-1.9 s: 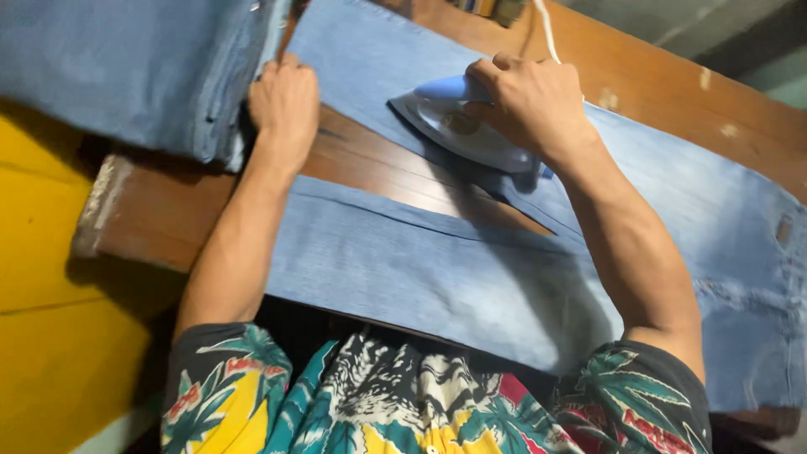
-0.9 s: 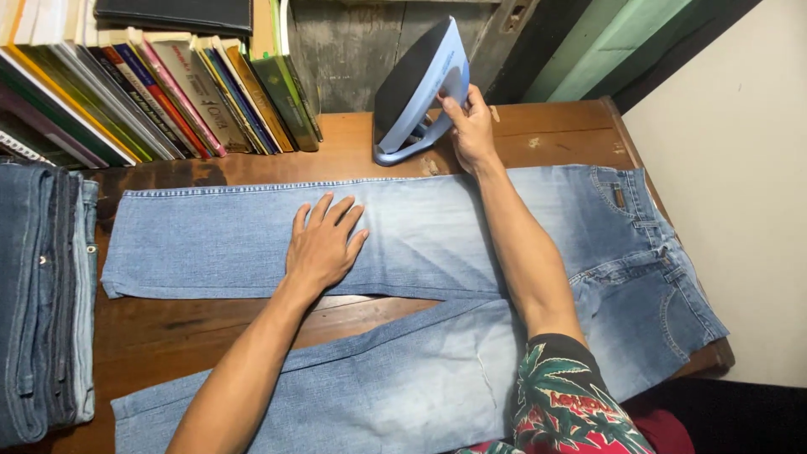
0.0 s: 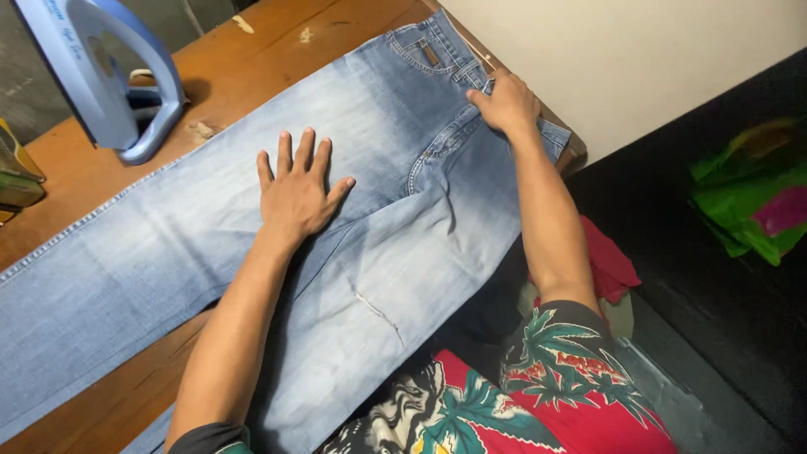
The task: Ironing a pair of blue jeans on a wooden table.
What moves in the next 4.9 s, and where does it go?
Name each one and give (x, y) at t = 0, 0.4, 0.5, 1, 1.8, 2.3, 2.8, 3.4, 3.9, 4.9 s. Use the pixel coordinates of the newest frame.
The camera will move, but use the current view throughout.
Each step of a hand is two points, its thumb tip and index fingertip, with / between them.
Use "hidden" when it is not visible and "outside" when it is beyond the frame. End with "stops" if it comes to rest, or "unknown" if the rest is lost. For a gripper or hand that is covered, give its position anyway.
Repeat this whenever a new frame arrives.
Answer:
blue clothes iron: (111, 73) (111, 73) (111, 73) (111, 73) (111, 73) (74, 67) (191, 250) (73, 330) (238, 244) (190, 230)
faded light blue jeans: (309, 246) (307, 242) (302, 250) (322, 259) stops
left hand: (350, 178)/(325, 140) (337, 177)/(314, 139) (316, 180)/(296, 145) (163, 261)/(120, 236) (51, 324)/outside outside (53, 331)/(39, 307) outside outside outside
right hand: (464, 90)/(488, 77) (448, 87)/(471, 46) (413, 105)/(424, 63) (238, 265)/(213, 215) (182, 162)/(151, 123) (103, 69)/(115, 61) (178, 226)/(188, 182) (38, 330)/(73, 271) (227, 227)/(245, 185) (161, 195)/(204, 171)

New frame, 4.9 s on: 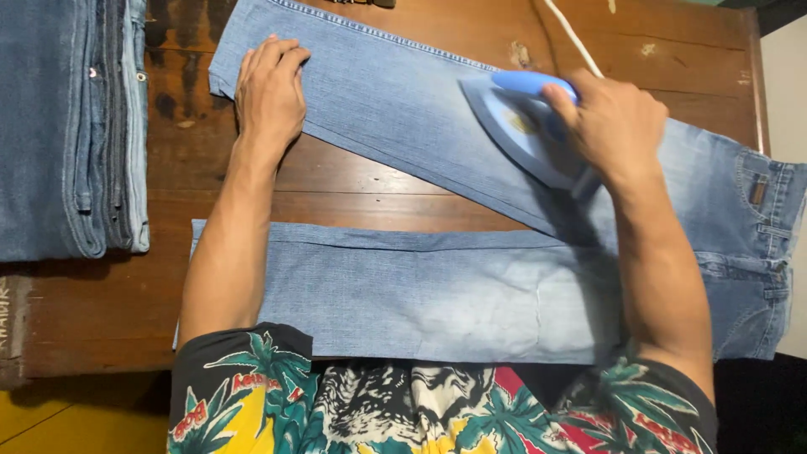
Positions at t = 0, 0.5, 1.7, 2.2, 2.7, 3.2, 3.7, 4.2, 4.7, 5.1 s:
blue clothes iron: (532, 129) (510, 121) (514, 139) (273, 79) (316, 107) (224, 53) (294, 80) (302, 72) (318, 62) (494, 138)
left hand: (292, 73)/(307, 57) (295, 84)/(275, 49) (254, 68)/(228, 55) (213, 68)/(201, 56) (217, 75)/(215, 62) (198, 77)/(214, 66) (265, 86)/(246, 61) (267, 94)/(250, 70) (264, 92)/(249, 70) (269, 91)/(248, 61)
right hand: (545, 90)/(572, 101) (520, 100)/(547, 85) (529, 112)/(548, 89) (270, 35)/(310, 18) (339, 68)/(373, 44) (227, 10)/outside (313, 40)/(357, 23) (316, 37)/(362, 22) (314, 17)/outside (485, 95)/(516, 77)

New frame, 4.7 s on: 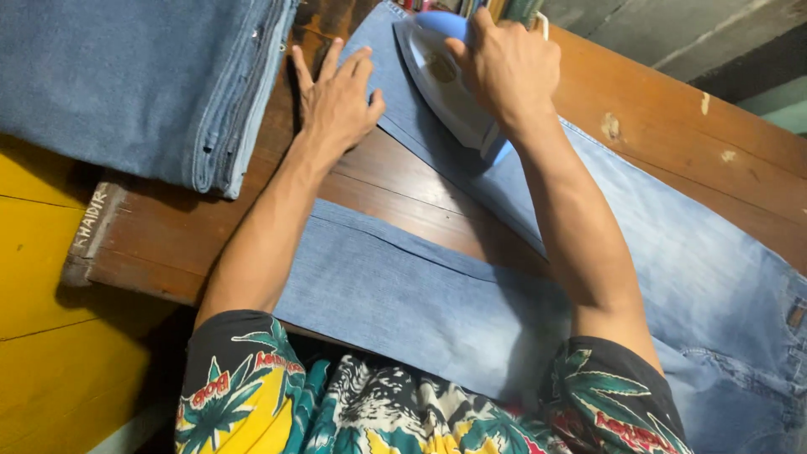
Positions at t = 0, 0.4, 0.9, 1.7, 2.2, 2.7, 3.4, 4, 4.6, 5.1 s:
blue clothes iron: (451, 82) (575, 186) (612, 221) (632, 229) (598, 227) (725, 295) (767, 315) (743, 295) (746, 274) (784, 274)
left hand: (377, 91)/(370, 68) (381, 91)/(371, 60) (541, 167)/(548, 134) (535, 155)/(528, 111) (524, 145)/(528, 120) (531, 155)/(527, 119) (646, 245)/(653, 209) (639, 232)/(653, 208) (633, 207)/(647, 182) (628, 206)/(637, 177)
right hand: (449, 41)/(487, 35) (582, 156)/(616, 148) (632, 203)/(657, 198) (643, 218)/(678, 211) (599, 225)/(626, 202) (738, 285)/(769, 297) outside (782, 271)/(788, 291) (790, 249)/(786, 267) outside

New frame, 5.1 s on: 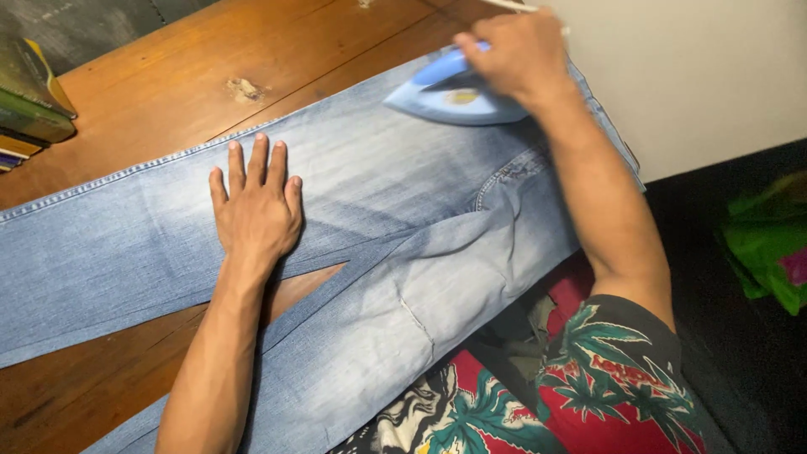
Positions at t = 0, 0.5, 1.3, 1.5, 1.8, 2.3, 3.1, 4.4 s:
blue clothes iron: (460, 88) (377, 117) (438, 94) (377, 131) (278, 180) (353, 161) (392, 151) (303, 229)
left hand: (296, 180)/(279, 145) (293, 181)/(277, 149) (284, 186)/(271, 154) (238, 199)/(223, 167) (180, 225)/(167, 190) (168, 224)/(167, 195) (170, 222)/(158, 199) (104, 285)/(89, 253)
right hand: (459, 39)/(486, 50) (363, 64)/(398, 73) (432, 35)/(465, 51) (356, 79)/(398, 86) (242, 145)/(286, 125) (330, 116)/(373, 116) (372, 127)/(414, 113) (277, 200)/(315, 184)

